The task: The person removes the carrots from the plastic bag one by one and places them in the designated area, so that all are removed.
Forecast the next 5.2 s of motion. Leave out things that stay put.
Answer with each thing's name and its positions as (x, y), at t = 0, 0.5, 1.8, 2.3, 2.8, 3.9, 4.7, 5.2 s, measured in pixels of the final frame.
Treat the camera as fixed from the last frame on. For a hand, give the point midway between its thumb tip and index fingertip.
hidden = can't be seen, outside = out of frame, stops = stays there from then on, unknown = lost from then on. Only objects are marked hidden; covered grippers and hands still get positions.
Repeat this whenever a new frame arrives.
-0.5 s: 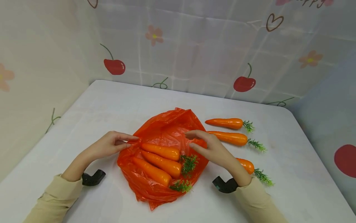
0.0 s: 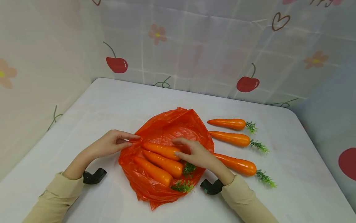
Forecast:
orange toy carrot with green leaves: (165, 151) (167, 147) (173, 139) (174, 128) (180, 120) (230, 138) (245, 168) (240, 180)
right hand: (174, 148) (175, 150) (183, 140) (186, 132) (194, 125) (243, 142) (259, 170) (254, 179)

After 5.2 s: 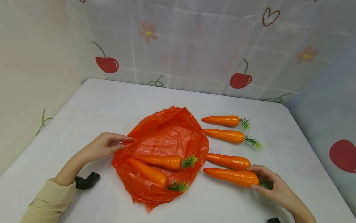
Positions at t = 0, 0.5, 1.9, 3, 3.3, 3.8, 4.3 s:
orange toy carrot with green leaves: (235, 177) (232, 176) (231, 155) (229, 148) stops
orange toy carrot with green leaves: (231, 162) (231, 162) (228, 144) (228, 138) (223, 138) stops
right hand: (249, 175) (244, 176) (241, 157) (241, 150) (243, 149) (251, 145) (223, 135)

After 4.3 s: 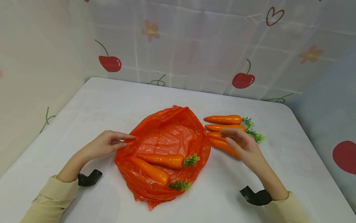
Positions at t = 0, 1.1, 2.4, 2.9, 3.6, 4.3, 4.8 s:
orange toy carrot with green leaves: (164, 160) (163, 163) (168, 153) (171, 148) (196, 138) (227, 143) (241, 149)
right hand: (225, 135) (174, 163) (179, 150) (184, 146) (210, 138) (242, 142) (256, 149)

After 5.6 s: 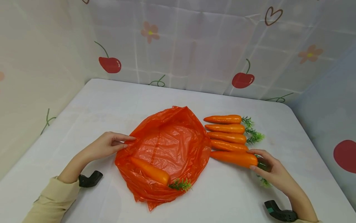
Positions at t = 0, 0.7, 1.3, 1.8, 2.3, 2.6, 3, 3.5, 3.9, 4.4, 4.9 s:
right hand: (249, 158) (247, 161) (248, 160) (248, 160) (250, 158) (252, 155) (240, 150) (183, 155) (164, 165) (160, 174) (161, 172)

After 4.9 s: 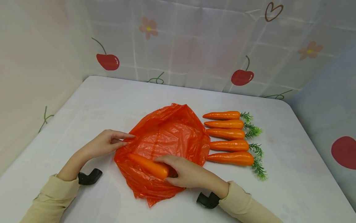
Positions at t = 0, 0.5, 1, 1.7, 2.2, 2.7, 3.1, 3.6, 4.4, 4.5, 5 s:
orange toy carrot with green leaves: (151, 167) (153, 162) (154, 160) (155, 160) (158, 158) (165, 153) (177, 148) (203, 142) (238, 158) (239, 160) (238, 172)
right hand: (160, 170) (162, 166) (165, 161) (167, 160) (170, 158) (179, 152) (192, 148) (219, 142) (255, 155) (256, 157) (255, 168)

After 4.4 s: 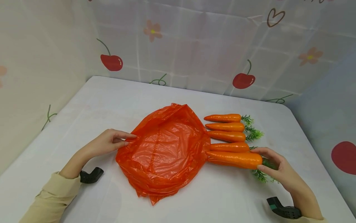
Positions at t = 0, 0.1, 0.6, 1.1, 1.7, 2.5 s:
orange toy carrot with green leaves: (238, 160) (240, 162) (239, 174) (236, 174) (237, 172) (233, 173)
right hand: (255, 157) (257, 159) (255, 171) (252, 173) (254, 170) (252, 166)

